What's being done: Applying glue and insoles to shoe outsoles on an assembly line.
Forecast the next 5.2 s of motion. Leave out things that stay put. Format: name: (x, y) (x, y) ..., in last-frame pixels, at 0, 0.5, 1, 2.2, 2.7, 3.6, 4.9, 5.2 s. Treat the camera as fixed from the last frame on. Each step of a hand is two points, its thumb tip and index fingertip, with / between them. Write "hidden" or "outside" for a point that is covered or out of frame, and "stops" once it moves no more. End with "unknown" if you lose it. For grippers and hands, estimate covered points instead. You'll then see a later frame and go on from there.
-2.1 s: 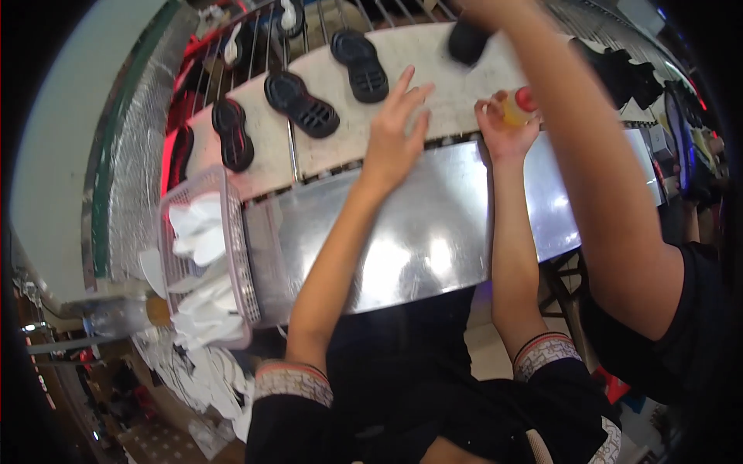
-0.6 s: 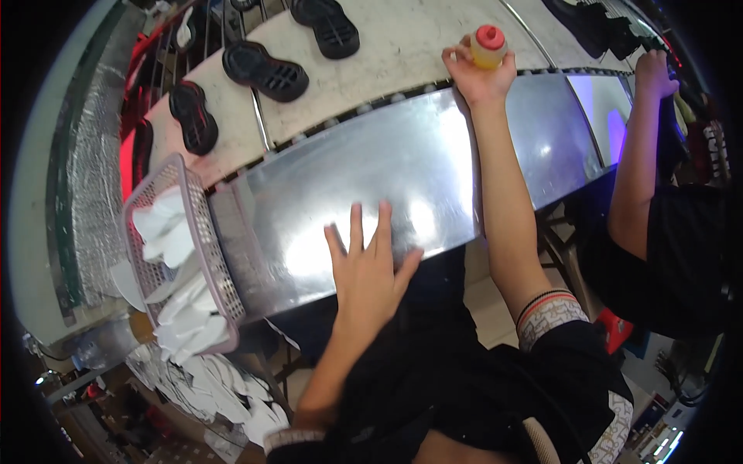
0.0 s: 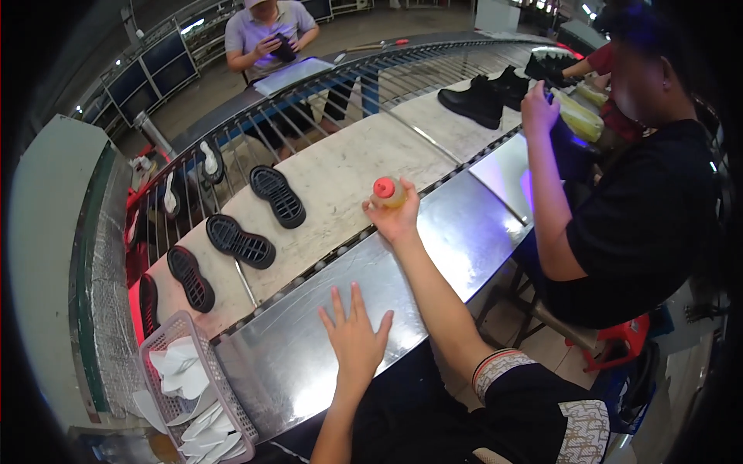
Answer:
glue bottle with red cap: (389, 193) (403, 188) (403, 180) (406, 188) (410, 179) (407, 190) (399, 193) (394, 190)
black rubber outsole: (279, 196) (279, 196) (279, 196) hidden hidden hidden (296, 174) (315, 222)
left hand: (391, 321)/(353, 293) (396, 301)/(359, 269) (384, 291)/(351, 261) (378, 356)/(355, 321) (386, 356)/(358, 324) (395, 345)/(354, 314) (333, 186)/(298, 180) (359, 247)/(323, 238)
right hand: (405, 179)/(390, 184) (415, 176)/(397, 176) (416, 174)/(392, 175) (416, 170)/(397, 169) (423, 170)/(398, 166) (419, 172)/(396, 167) (410, 179)/(392, 181) (408, 176)/(396, 180)

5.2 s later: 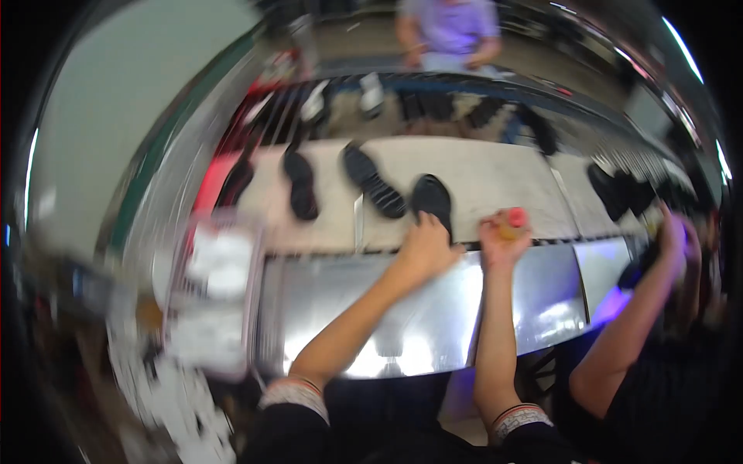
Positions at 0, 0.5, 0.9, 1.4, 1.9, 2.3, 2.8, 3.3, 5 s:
glue bottle with red cap: (512, 224) (531, 207) (534, 215) (520, 211) (471, 227) (365, 300) (325, 320) (472, 201) (510, 229)
black rubber outsole: (432, 209) (380, 333) stops
white forefoot insole pad: hidden hidden (176, 310) (356, 292) (345, 302) (300, 331) (283, 350) (335, 333) (382, 299)
left hand: (458, 254)/(429, 226) (187, 326)/(184, 312) (177, 315)/(164, 291) (359, 261)/(354, 252) (342, 281)/(356, 272) (308, 279)/(357, 276) (312, 295)/(354, 286) (354, 304)/(360, 279) (373, 270)/(365, 268)
right hand: (530, 220)/(519, 216) (544, 209)/(528, 198) (550, 213)/(534, 203) (536, 217)/(518, 206) (499, 208)/(481, 189) (377, 298)/(367, 235) (322, 324)/(310, 270) (494, 186)/(484, 178) (528, 211)/(511, 206)

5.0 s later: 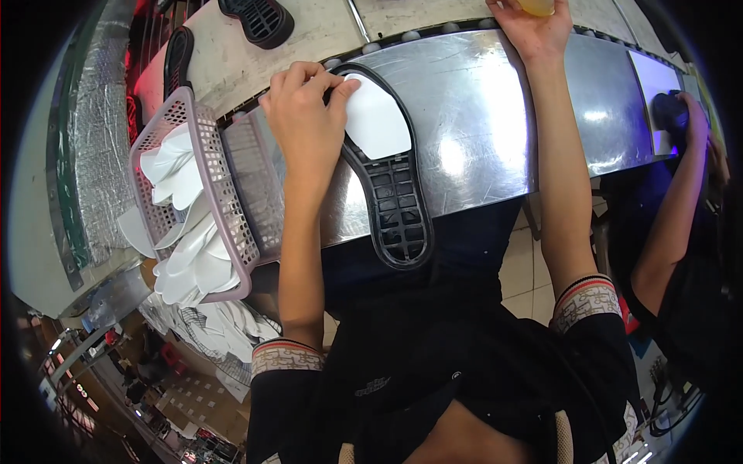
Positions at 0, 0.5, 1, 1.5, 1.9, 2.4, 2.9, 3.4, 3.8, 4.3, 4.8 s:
glue bottle with red cap: (536, 6) (535, 4) outside outside outside (541, 6) (538, 10) (506, 22) (519, 2) (542, 4) (553, 0)
black rubber outsole: (387, 168) (387, 168) (387, 168) (387, 168) (387, 168) (388, 163) (372, 41) outside outside hidden hidden
white forefoot insole pad: (374, 118) (370, 120) (370, 111) (370, 113) (368, 113) (365, 107) outside outside outside hidden hidden
black rubber outsole: outside outside outside outside outside outside outside outside outside outside (339, 85)
left hand: (353, 83)/(340, 84) (349, 95)/(334, 80) (390, 136)/(358, 108) (390, 112)/(355, 117) (398, 117)/(357, 91) (406, 174)/(370, 129) (421, 131)/(373, 85) outside outside outside (398, 129)/(375, 70)
right hand: outside outside outside outside outside (562, 2)/outside (556, 1)/outside (529, 9)/outside outside (566, 2)/outside outside

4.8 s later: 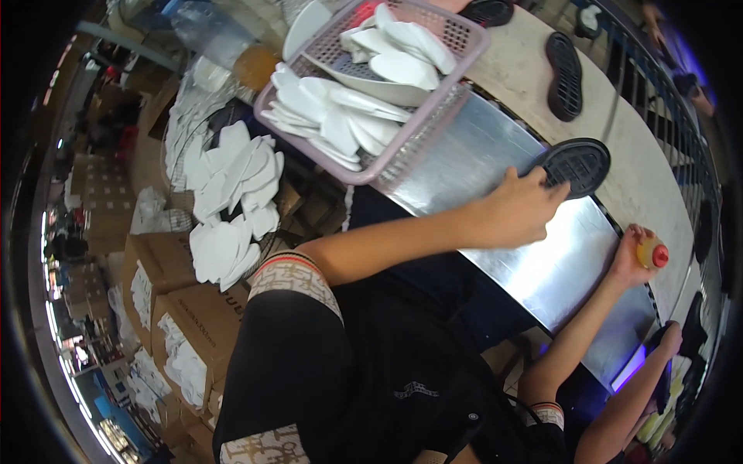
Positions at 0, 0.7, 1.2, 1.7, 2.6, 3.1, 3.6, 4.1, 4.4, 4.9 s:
glue bottle with red cap: (651, 253) (649, 257) (646, 250) (645, 235) (603, 207) (606, 185) (645, 221) (651, 238) stops
black rubber outsole: (563, 174) (556, 207) stops
white forefoot insole pad: hidden (320, 79) (567, 197) (592, 178) (520, 162) (515, 195) (540, 191) (575, 186) stops
left hand: (536, 222)/(564, 184) (299, 120)/(323, 107) (525, 191)/(534, 178) (556, 154)/(551, 148) (517, 187)/(520, 196) (521, 224)/(527, 237) (509, 178)/(514, 182) (553, 170)/(548, 159) (547, 166)/(562, 152) (553, 191)/(569, 169)
right hand: (659, 260)/(655, 240) (658, 266)/(655, 245) (654, 261)/(652, 238) (656, 246)/(648, 227) (623, 228)/(644, 163) (612, 180)/(633, 135) (657, 233)/(653, 215) (656, 251)/(658, 230) (655, 247)/(655, 226) (653, 245)/(651, 224)

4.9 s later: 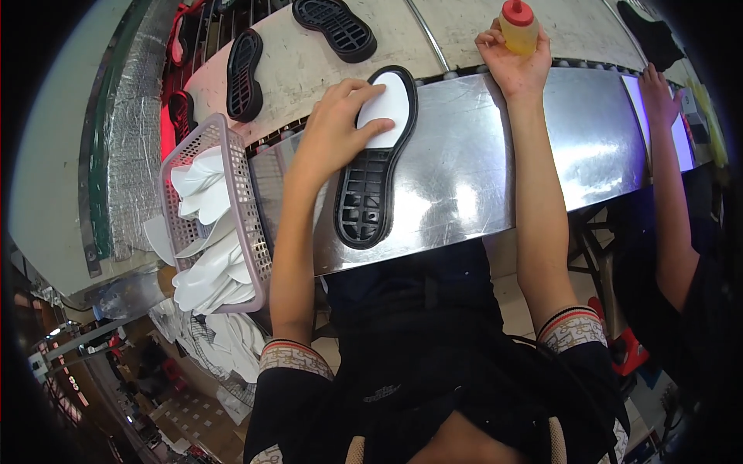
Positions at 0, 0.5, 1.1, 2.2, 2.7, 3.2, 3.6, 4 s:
glue bottle with red cap: (519, 28) hidden hidden (529, 38) (565, 55) (554, 63) (543, 56) (527, 48)
black rubber outsole: (374, 159) (374, 159) (374, 159) (379, 144) outside outside stops
white forefoot insole pad: (385, 110) (385, 113) (381, 125) (383, 110) outside outside stops
left hand: (390, 126)/(381, 91) (365, 125)/(385, 87) (387, 112)/(392, 78) (402, 228)/(389, 175) (463, 33)/(448, 7) outside outside outside
right hand: (533, 27)/(508, 16) (540, 24)/(513, 8) (542, 25)/(513, 9) (545, 37)/(517, 21) (580, 63)/(555, 36) (565, 62)/(543, 42) (566, 57)/(538, 42) (555, 48)/(528, 37)

